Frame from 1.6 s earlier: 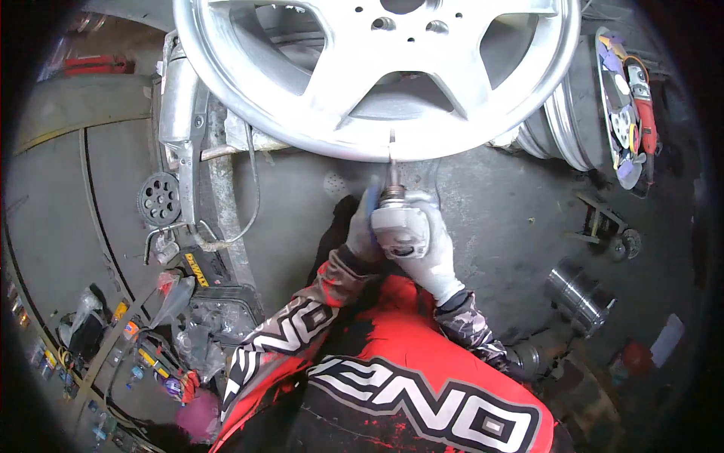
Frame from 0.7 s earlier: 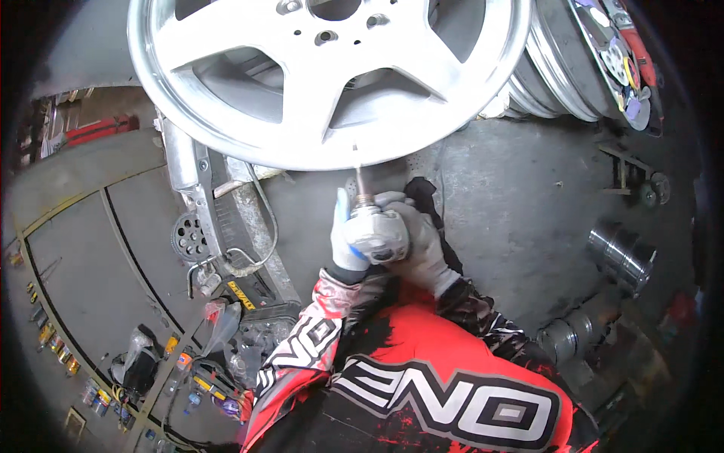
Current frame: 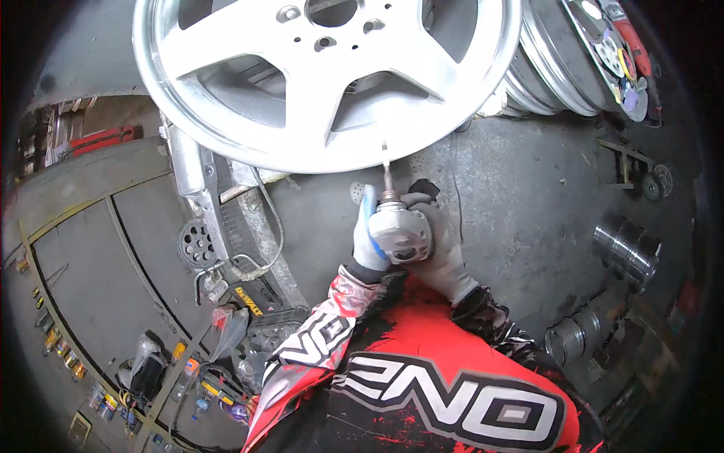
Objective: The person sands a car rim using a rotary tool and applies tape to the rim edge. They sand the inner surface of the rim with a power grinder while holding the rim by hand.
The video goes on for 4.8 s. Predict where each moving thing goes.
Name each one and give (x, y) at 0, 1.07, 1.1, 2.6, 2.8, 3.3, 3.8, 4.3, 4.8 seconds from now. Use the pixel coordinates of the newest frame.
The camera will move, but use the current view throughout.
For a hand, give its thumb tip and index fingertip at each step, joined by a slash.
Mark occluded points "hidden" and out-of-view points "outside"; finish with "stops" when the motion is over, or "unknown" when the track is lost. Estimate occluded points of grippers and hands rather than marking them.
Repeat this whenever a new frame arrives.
green and silver angle grinder with sanding bit: (399, 233) (460, 208) (457, 210) (404, 217) (437, 209) (383, 219) (382, 229) (371, 237) (411, 225)
left hand: (361, 185)/(420, 196) (415, 163)/(463, 168) (408, 167)/(457, 169) (347, 190)/(393, 176) (383, 182)/(420, 173) (324, 195)/(363, 183) (339, 192)/(396, 192) (331, 196)/(383, 197) (377, 181)/(419, 188)
right hand: (395, 248)/(410, 210) (457, 228)/(468, 182) (455, 229)/(464, 183) (399, 239)/(393, 195) (424, 241)/(429, 191) (378, 249)/(379, 192) (372, 249)/(386, 205) (364, 256)/(377, 214) (397, 247)/(417, 198)

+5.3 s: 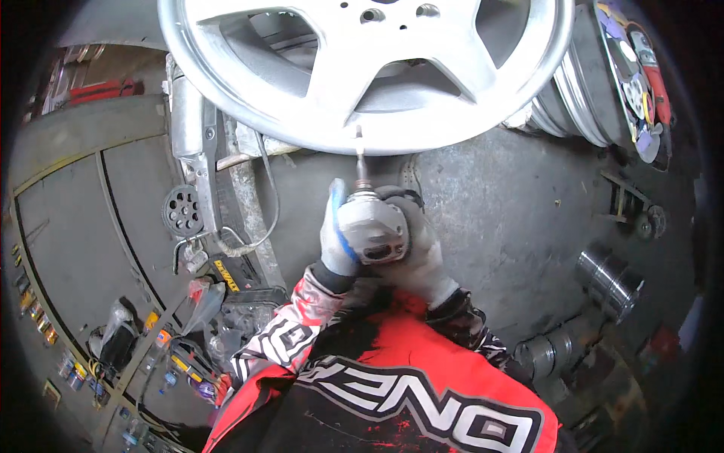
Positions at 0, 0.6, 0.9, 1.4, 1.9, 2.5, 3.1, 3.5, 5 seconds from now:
green and silver angle grinder with sanding bit: (372, 230) (357, 230) (396, 224) (368, 224) (357, 222) (350, 225) (350, 222) (358, 205) (374, 205)
left hand: (333, 176)/(396, 183) (317, 174)/(383, 185) (359, 167)/(416, 183) (328, 169)/(382, 183) (324, 164)/(356, 182) (318, 164)/(348, 184) (316, 166)/(350, 175) (320, 159)/(356, 158) (331, 154)/(372, 152)
right hand: (369, 246)/(388, 203) (357, 242)/(378, 199) (380, 242)/(409, 201) (362, 236)/(384, 195) (353, 234)/(370, 193) (344, 238)/(365, 196) (344, 234)/(370, 191) (348, 226)/(378, 178) (366, 218)/(393, 174)

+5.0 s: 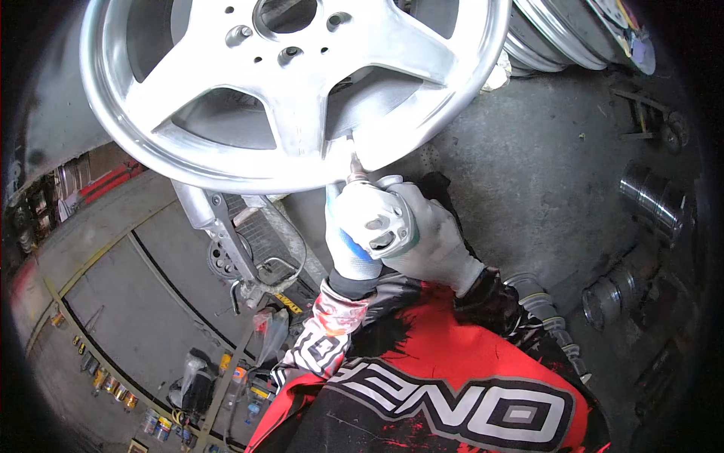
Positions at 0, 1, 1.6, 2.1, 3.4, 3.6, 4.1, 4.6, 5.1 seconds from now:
green and silver angle grinder with sanding bit: (378, 222) (369, 233) (369, 236) (367, 237) (358, 247) (359, 249) (350, 254) (349, 253) (366, 221)
left hand: (324, 186)/(360, 173) (323, 189)/(350, 196) (308, 197)/(366, 190) (312, 196)/(383, 191) (304, 203)/(371, 202) (304, 206)/(373, 204) (301, 214)/(365, 209) (300, 211)/(355, 206) (306, 191)/(349, 173)
right hand: (374, 236)/(386, 187) (371, 244)/(378, 198) (372, 246)/(378, 202) (370, 247)/(378, 204) (362, 255)/(371, 213) (361, 256)/(369, 214) (357, 263)/(364, 223) (357, 262)/(366, 219) (361, 240)/(375, 197)

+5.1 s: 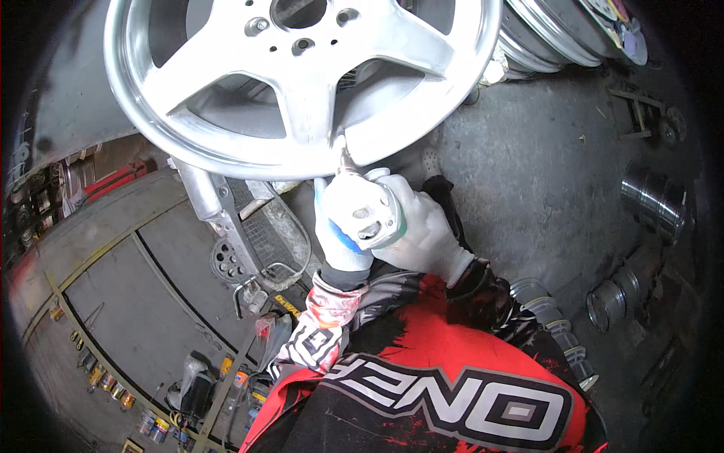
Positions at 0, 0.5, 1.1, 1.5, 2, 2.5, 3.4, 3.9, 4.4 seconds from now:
green and silver angle grinder with sanding bit: (365, 212) (429, 189) (525, 162) (529, 154) (523, 157) (511, 157) (497, 155) stops
left hand: (307, 185)/(347, 166) (376, 156)/(404, 144) (521, 137)/(526, 115) (523, 128)/(525, 110) (515, 125)/(520, 113) (500, 120)/(512, 114) (483, 144)/(489, 119) (478, 156)/(475, 119) (478, 149)/(478, 120)
right hand: (361, 230)/(373, 187) (414, 217)/(428, 166) (513, 188)/(517, 145) (525, 175)/(519, 131) (515, 173)/(513, 130) (504, 170)/(503, 129) (476, 186)/(484, 160) (465, 182)/(473, 158) (469, 187)/(476, 151)

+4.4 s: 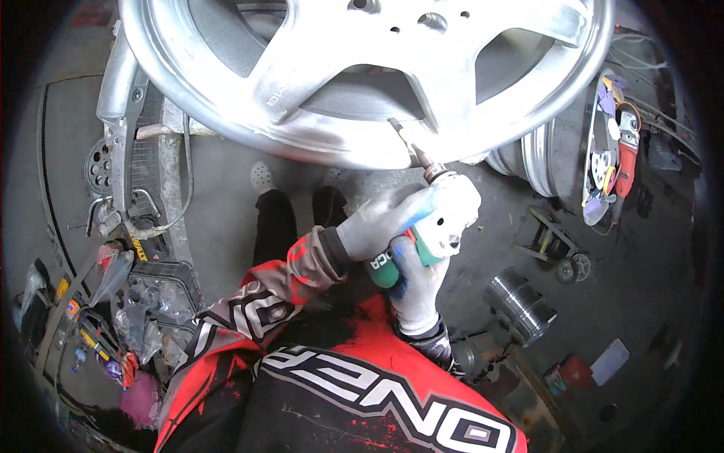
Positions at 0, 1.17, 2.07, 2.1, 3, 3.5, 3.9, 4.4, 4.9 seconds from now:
green and silver angle grinder with sanding bit: (430, 231) (433, 242) (440, 247) (440, 247) (451, 249) (461, 249) (464, 251) (467, 246) (462, 245)
left hand: (422, 217)/(437, 190) (440, 231)/(466, 204) (444, 234)/(468, 206) (443, 235)/(469, 208) (462, 233)/(475, 212) (470, 230)/(480, 214) (475, 229)/(486, 211) (456, 232)/(476, 204) (456, 227)/(473, 197)
right hand: (390, 243)/(415, 214) (440, 240)/(429, 211) (451, 247)/(437, 214) (450, 247)/(436, 215) (460, 250)/(446, 219) (464, 250)/(461, 219) (460, 252)/(469, 219) (437, 250)/(458, 229) (434, 250)/(454, 228)

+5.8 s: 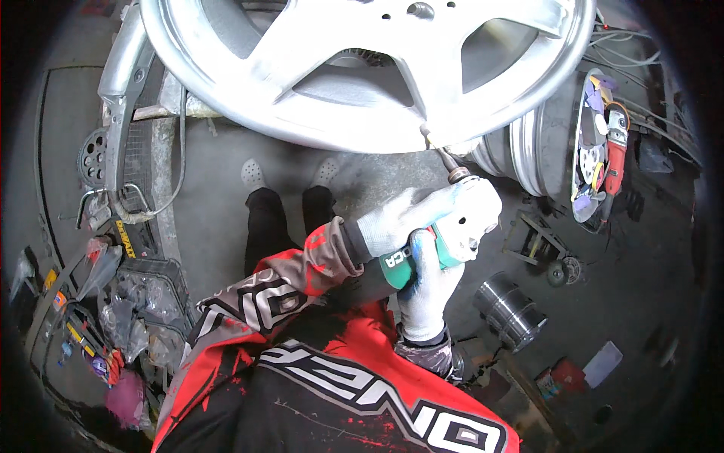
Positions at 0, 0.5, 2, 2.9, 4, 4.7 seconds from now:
green and silver angle grinder with sanding bit: (446, 233) (437, 233) (440, 236) (428, 237) stops
left hand: (437, 214)/(451, 193) (421, 219)/(439, 191) (441, 220)/(456, 197) (431, 223)/(439, 205) (428, 218)/(430, 205) (434, 214)/(429, 200)
right hand: (414, 235)/(435, 218) (400, 238)/(422, 222) (418, 239)/(432, 218) (424, 239)/(420, 209) (423, 238)/(412, 208) (419, 234)/(409, 204)

